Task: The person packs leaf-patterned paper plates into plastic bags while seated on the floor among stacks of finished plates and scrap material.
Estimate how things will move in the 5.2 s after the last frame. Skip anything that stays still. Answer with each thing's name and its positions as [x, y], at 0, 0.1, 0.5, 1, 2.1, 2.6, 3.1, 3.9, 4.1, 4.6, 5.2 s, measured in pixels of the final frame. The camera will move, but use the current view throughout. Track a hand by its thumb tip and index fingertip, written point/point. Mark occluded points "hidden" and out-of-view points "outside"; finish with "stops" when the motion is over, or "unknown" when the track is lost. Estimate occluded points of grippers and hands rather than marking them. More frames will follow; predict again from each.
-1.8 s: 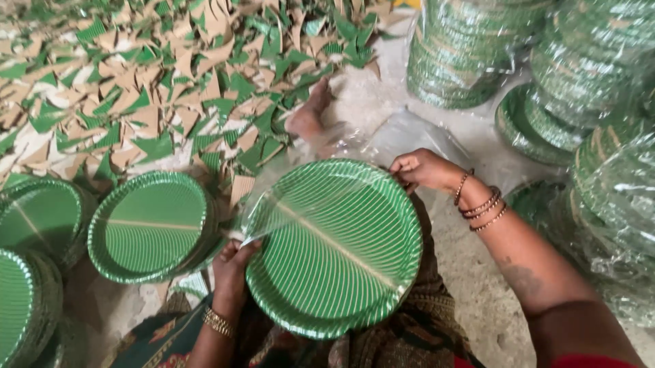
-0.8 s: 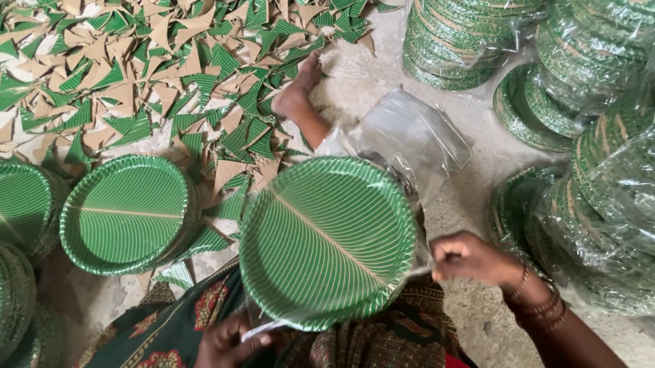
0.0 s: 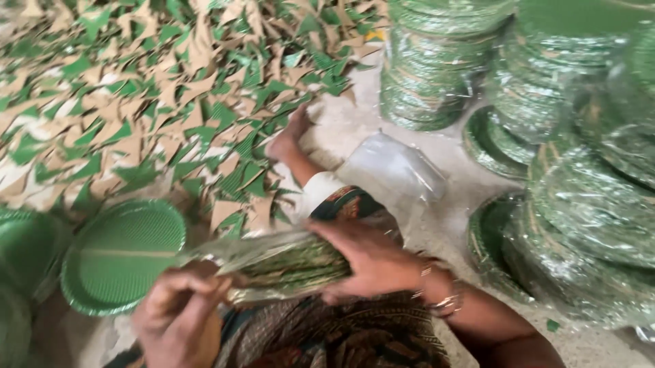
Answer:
stack of green leaf-patterned plates: [281, 266] [263, 266] [255, 174] hidden hidden hidden hidden hidden hidden hidden hidden
clear plastic bag: [268, 266] [253, 263] [246, 172] hidden hidden hidden hidden hidden hidden hidden hidden
clear plastic bag: hidden hidden [281, 255] [313, 249] [277, 267] [257, 222] [230, 229] [203, 248] [202, 249] [199, 245] [197, 247]
left hand: [210, 282]/[206, 283] [176, 275]/[171, 272] [277, 274]/[262, 253] [293, 279]/[277, 250] [220, 258]/[225, 271] [208, 253]/[212, 267] [186, 242]/[192, 259] [152, 263]/[161, 276] [154, 264]/[164, 278] [141, 274]/[140, 287] [140, 277]/[132, 281]
right hand: [329, 313]/[304, 232] [315, 302]/[310, 253] [333, 218]/[341, 185] unknown

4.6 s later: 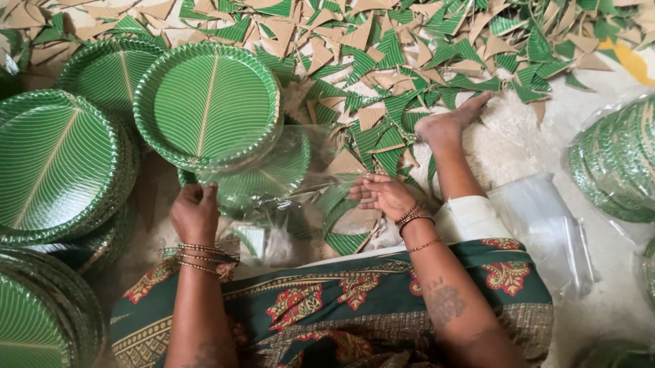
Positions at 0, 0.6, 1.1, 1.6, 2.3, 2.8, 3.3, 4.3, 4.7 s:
stack of green leaf-patterned plates: [208, 105] [208, 105] [208, 105] [208, 105] [208, 105] [238, 112] [535, 253] outside outside
clear plastic bag: [281, 189] [279, 192] [300, 190] [302, 204] [275, 211] [278, 211] [275, 189] [441, 191] [401, 216]
left hand: [216, 186]/[209, 197] [213, 188]/[204, 187] [241, 192]/[224, 184] [310, 201]/[311, 199] [320, 245]/[314, 247] [318, 241]/[314, 239] [309, 205]/[313, 209] [504, 252]/[503, 236] [434, 233]/[430, 223]
right hand: [365, 182]/[358, 183] [362, 177]/[353, 175] [362, 184]/[366, 185] [358, 204]/[368, 211] [306, 113]/[309, 114] [309, 121]/[307, 115] [598, 254]/[588, 245] [480, 261]/[479, 182] [496, 273]/[493, 201]

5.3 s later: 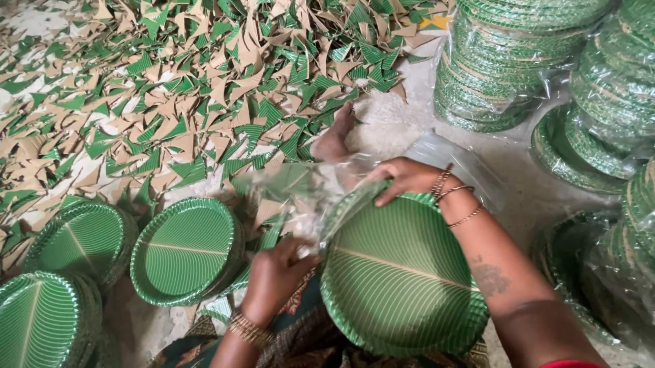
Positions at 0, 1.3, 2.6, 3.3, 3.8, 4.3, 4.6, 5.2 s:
stack of green leaf-patterned plates: [404, 271] [401, 272] [391, 257] [322, 269] [330, 280] [338, 272] stops
clear plastic bag: [312, 199] [327, 226] [324, 225] [310, 206] [322, 208] [324, 208] [315, 209] [333, 205]
left hand: [317, 259]/[312, 241] [337, 291]/[322, 292] [351, 302]/[341, 283] [258, 265]/[248, 270] [257, 266]/[248, 268] [270, 262]/[257, 258] [274, 258]/[257, 256] [276, 264]/[259, 263]
right hand: [381, 207]/[366, 184] [387, 204]/[380, 156] [392, 191]/[389, 162] [390, 210]/[395, 206] [393, 235]/[412, 222] [378, 201]/[396, 196] [361, 198]/[382, 186] [388, 199]/[401, 189]

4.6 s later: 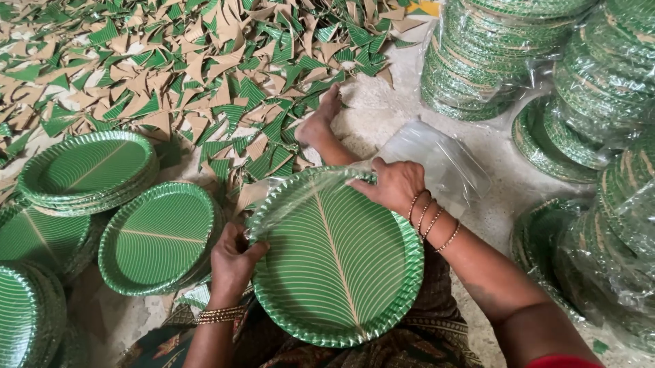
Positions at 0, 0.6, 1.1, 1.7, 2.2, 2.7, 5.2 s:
stack of green leaf-patterned plates: [337, 257] [336, 259] [337, 265] [335, 267] [315, 272] [301, 269] [402, 196]
clear plastic bag: [307, 192] [326, 189] [338, 201] [346, 217] [326, 237] [299, 260] [417, 206]
left hand: [265, 243]/[248, 240] [266, 249]/[249, 248] [265, 257]/[255, 250] [259, 258]/[248, 263] [234, 285]/[228, 294] [230, 315]/[228, 330] unknown
right hand: [354, 182]/[376, 170] [382, 183]/[395, 172] [423, 219]/[425, 210] [432, 252]/[434, 253] [412, 305]/[416, 301] [379, 295]/[377, 289] [420, 354]/[397, 297]

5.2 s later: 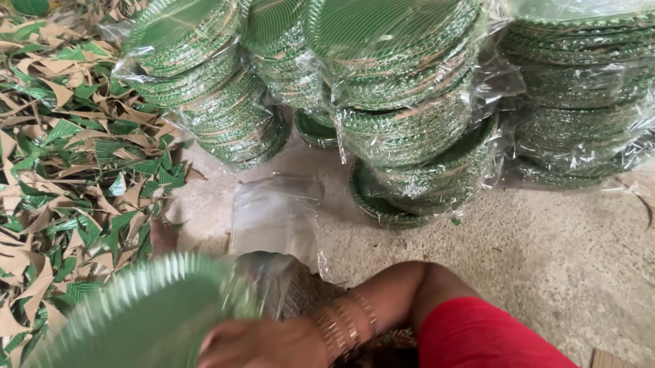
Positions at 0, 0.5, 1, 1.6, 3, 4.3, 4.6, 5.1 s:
clear plastic bag: hidden hidden hidden hidden [215, 190] outside outside outside

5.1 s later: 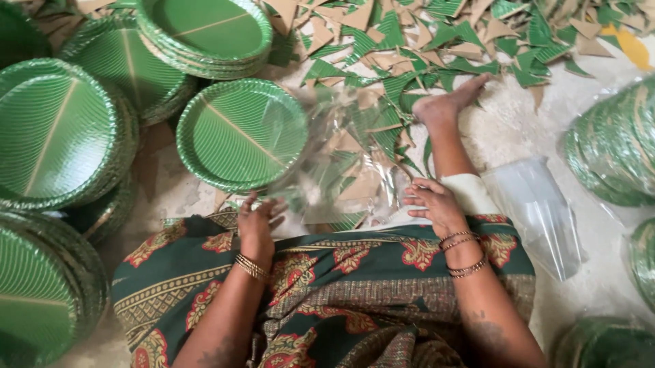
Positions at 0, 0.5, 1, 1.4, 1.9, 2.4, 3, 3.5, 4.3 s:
clear plastic bag: [333, 158] [338, 160] [342, 169] [323, 165] [330, 151] [318, 184] [301, 154] [286, 160] [269, 169]
clear plastic bag: hidden hidden hidden hidden hidden [393, 185] [568, 199] hidden hidden
left hand: [264, 202]/[260, 193] [276, 188]/[278, 188] [297, 213]/[298, 214] [292, 200]/[283, 206] [337, 221]/[325, 221] [248, 180]/[247, 186] [218, 170]/[221, 177] [212, 176]/[215, 184] [194, 156]/[192, 155]
right hand: [415, 188]/[412, 183] [406, 193]/[404, 186] [404, 196]/[402, 190] [370, 215]/[373, 201] [333, 205]/[340, 202] [434, 164]/[432, 167] [619, 242]/[632, 235] [503, 89]/[485, 97] [351, 232]/[345, 217]

